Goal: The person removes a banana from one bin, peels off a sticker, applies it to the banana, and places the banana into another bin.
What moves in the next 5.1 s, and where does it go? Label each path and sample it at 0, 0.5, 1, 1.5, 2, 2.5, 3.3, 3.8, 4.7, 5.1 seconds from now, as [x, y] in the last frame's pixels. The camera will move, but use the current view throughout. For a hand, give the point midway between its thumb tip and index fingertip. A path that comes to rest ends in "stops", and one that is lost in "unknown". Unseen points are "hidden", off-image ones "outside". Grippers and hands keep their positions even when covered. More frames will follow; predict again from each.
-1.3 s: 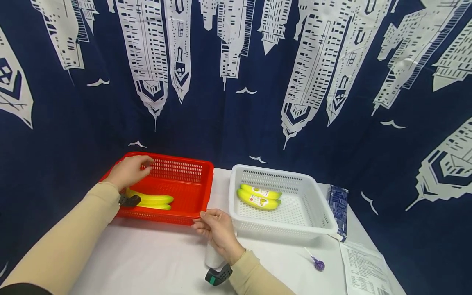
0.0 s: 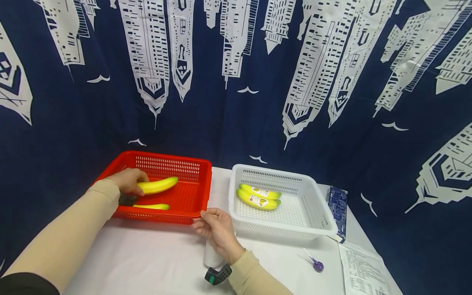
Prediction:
yellow banana: [156, 187] [155, 183] [178, 183] [209, 230] [212, 253] [207, 257] [206, 257] [208, 258] [209, 263] [209, 263]
white sticker backing strip: [213, 256] [213, 256] [213, 256] [213, 256] [213, 256] [213, 256] [241, 250] [226, 247] [201, 242] [184, 252]
left hand: [151, 191] [152, 187] [177, 189] [207, 235] [212, 255] [205, 259] [203, 258] [209, 251] [208, 232] [210, 239]
right hand: [206, 213] [205, 213] [209, 212] [233, 216] [241, 239] [235, 247] [266, 239] [253, 231] [252, 230] [248, 232]

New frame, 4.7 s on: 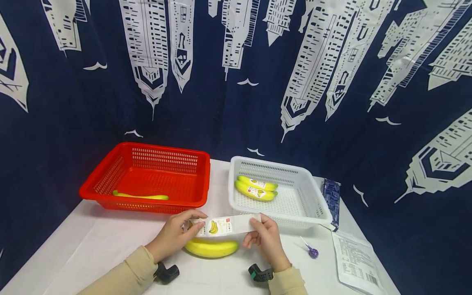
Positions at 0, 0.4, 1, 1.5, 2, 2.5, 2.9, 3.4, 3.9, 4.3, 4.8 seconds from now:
white sticker backing strip: [227, 225] [211, 235] [225, 237] [218, 230] [213, 233] [218, 236] [223, 233] [221, 232] [222, 232] [228, 234] [233, 237]
left hand: [210, 222] [212, 229] [228, 232] [221, 229] [221, 235] stops
right hand: [252, 220] [248, 223] [230, 239] [231, 237] [231, 237] [225, 240] [225, 241] [226, 240] [228, 237] [229, 237] [226, 241]

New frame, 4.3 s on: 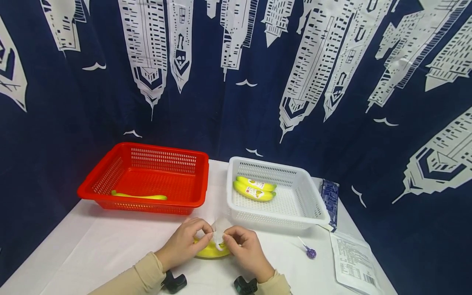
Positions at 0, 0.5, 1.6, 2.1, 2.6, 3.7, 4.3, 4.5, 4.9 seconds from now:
white sticker backing strip: [220, 232] [222, 234] [221, 237] [230, 239] [232, 240] [240, 230] [221, 235] [216, 231] [225, 224]
banana label sticker: hidden hidden [219, 244] [213, 238] [212, 239] [203, 232] [207, 242] [210, 245] [212, 246]
left hand: [217, 236] [219, 238] [219, 244] [210, 238] [208, 240] [197, 235] [202, 244] [205, 246] [208, 249]
right hand: [227, 237] [224, 241] [225, 243] [241, 239] [241, 239] [249, 231] [233, 234] [224, 237] [220, 244]

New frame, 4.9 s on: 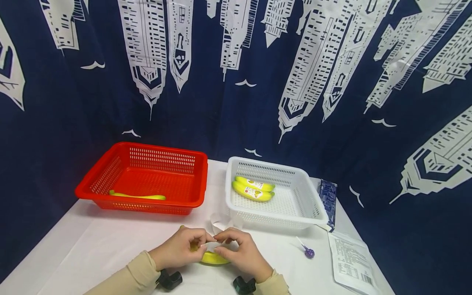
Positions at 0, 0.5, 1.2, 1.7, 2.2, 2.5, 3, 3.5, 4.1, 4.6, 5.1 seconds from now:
left hand: [207, 249] [213, 239] [217, 240] [213, 230] [211, 239] [208, 246] stops
right hand: [219, 244] [224, 237] [225, 235] [222, 240] [220, 247] [219, 250] [218, 251] [218, 252] [217, 243] stops

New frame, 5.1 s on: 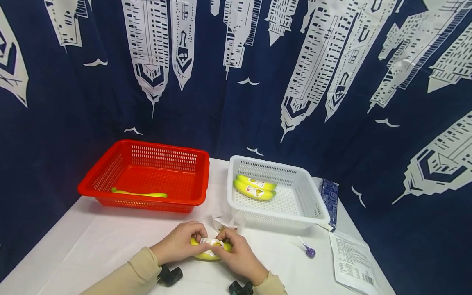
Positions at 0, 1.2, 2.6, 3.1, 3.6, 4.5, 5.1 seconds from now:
yellow banana: [209, 248] [210, 252] [209, 248] [210, 249] [213, 250] [253, 261] [266, 249]
banana label sticker: [211, 245] [211, 250] [210, 247] [213, 248] [218, 250] [261, 263] [273, 250]
left hand: [212, 244] [208, 240] [214, 249] [212, 246] [215, 244] [238, 204] [238, 203]
right hand: [219, 245] [224, 240] [218, 248] [224, 249] [228, 251] [269, 263] [283, 251]

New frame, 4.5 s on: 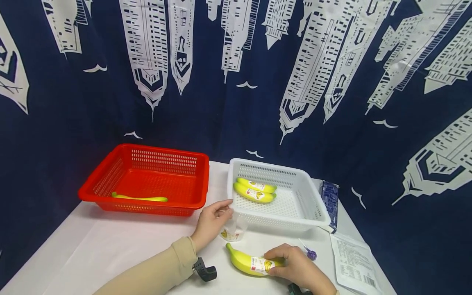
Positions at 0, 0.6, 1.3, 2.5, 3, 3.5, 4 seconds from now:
yellow banana: [253, 264] [266, 251] [268, 201] [256, 204] stops
banana label sticker: [262, 265] [273, 252] [275, 202] [260, 203] [257, 202] [256, 202] [261, 204]
left hand: [238, 206] [238, 205] [238, 205] [238, 206] [238, 206] [238, 206] [226, 209]
right hand: [269, 265] [283, 253] [286, 205] [269, 203] [266, 204] [263, 202] [251, 188]

